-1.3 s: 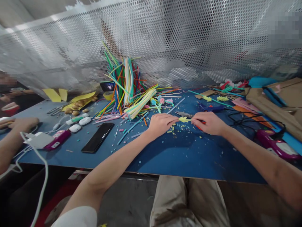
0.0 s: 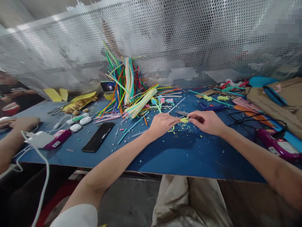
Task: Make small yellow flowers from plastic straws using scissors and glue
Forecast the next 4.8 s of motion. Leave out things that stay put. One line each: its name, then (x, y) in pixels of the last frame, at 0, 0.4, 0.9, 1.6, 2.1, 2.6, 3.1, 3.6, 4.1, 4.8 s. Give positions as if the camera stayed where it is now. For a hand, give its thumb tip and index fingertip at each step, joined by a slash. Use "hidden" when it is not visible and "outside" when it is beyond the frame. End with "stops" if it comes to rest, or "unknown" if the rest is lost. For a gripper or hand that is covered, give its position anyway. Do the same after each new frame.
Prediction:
right hand: (190, 121)/(188, 118) (190, 120)/(188, 120) (190, 120)/(187, 120) (192, 120)/(189, 120) (190, 122)/(189, 118) (190, 121)/(188, 120) (189, 121)/(188, 120) (191, 119)/(189, 115) (191, 118)/(190, 115) (192, 116)/(191, 113)

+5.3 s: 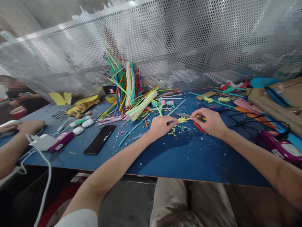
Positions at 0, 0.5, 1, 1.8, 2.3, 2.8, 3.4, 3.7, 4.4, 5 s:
blue hot glue gun: (213, 108) (213, 108) (213, 108) (213, 108) (213, 108) (213, 108) (212, 111) (212, 104) (206, 115) (200, 121)
right hand: (193, 118)/(193, 118) (193, 119)/(193, 118) (193, 120)/(191, 119) (206, 118)/(204, 114) (205, 113)/(205, 111) (217, 112)/(212, 108) (216, 113)/(215, 109) (219, 106)/(219, 100) (197, 119)/(196, 117) (195, 125)/(199, 121)

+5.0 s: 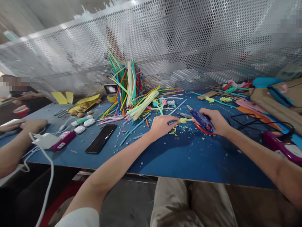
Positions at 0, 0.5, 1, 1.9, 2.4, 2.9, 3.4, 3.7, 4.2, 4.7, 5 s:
blue hot glue gun: (202, 120) (206, 116) (210, 114) (207, 120) (207, 120) (210, 110) (215, 114) stops
right hand: (197, 125)/(201, 121) (198, 121)/(200, 119) (202, 122)/(205, 120) (201, 127)/(204, 126) (200, 127)/(203, 126) (205, 114)/(212, 113) (213, 115)/(207, 110) (195, 120)/(192, 117) (192, 121)/(192, 121) (192, 119)/(192, 120) (194, 115)/(192, 117)

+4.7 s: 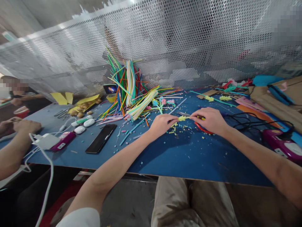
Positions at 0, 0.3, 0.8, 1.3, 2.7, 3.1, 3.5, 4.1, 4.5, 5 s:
small yellow straw flower: (182, 119) (180, 115) (177, 110) (177, 110) (179, 112) (182, 116) (182, 117) stops
left hand: (178, 121)/(179, 120) (176, 118)/(176, 117) (172, 113)/(171, 112) (173, 114)/(171, 113) (174, 115)/(173, 114) (177, 119)/(177, 118) (178, 119)/(177, 118) (178, 120)/(178, 119) (178, 120)/(179, 120) (180, 121)/(179, 116)
right hand: (191, 118)/(191, 119) (193, 114)/(192, 116) (184, 128)/(179, 120) (182, 132)/(176, 126) (193, 118)/(187, 119) (194, 118)/(192, 116) (196, 116)/(197, 117) (193, 118)/(192, 116) (193, 118)/(191, 112) (195, 115)/(192, 111)

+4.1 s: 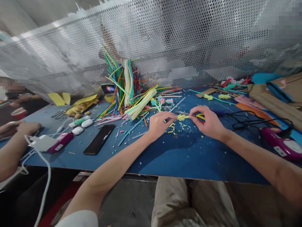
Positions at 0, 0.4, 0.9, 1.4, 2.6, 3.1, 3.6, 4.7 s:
right hand: (191, 118)/(191, 115) (192, 118)/(190, 111) (194, 114)/(190, 110) (192, 116)/(191, 111) (193, 116)/(194, 113) (192, 114)/(191, 115) (192, 115)/(189, 116) (202, 123)/(207, 120)

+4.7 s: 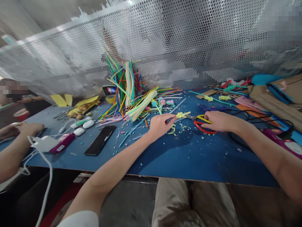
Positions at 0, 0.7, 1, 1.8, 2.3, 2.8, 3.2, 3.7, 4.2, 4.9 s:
small yellow straw flower: (181, 115) (173, 108) stops
scissors with red and yellow handles: (197, 119) (195, 109) (198, 107) (198, 108) (198, 108) (197, 109) stops
left hand: (176, 119)/(176, 118) (169, 112)/(169, 112) stops
right hand: (202, 124)/(207, 121) (197, 118)/(199, 117) (196, 114)/(200, 113) (193, 116)/(200, 108) (193, 117)/(200, 109) (193, 118)/(199, 109) stops

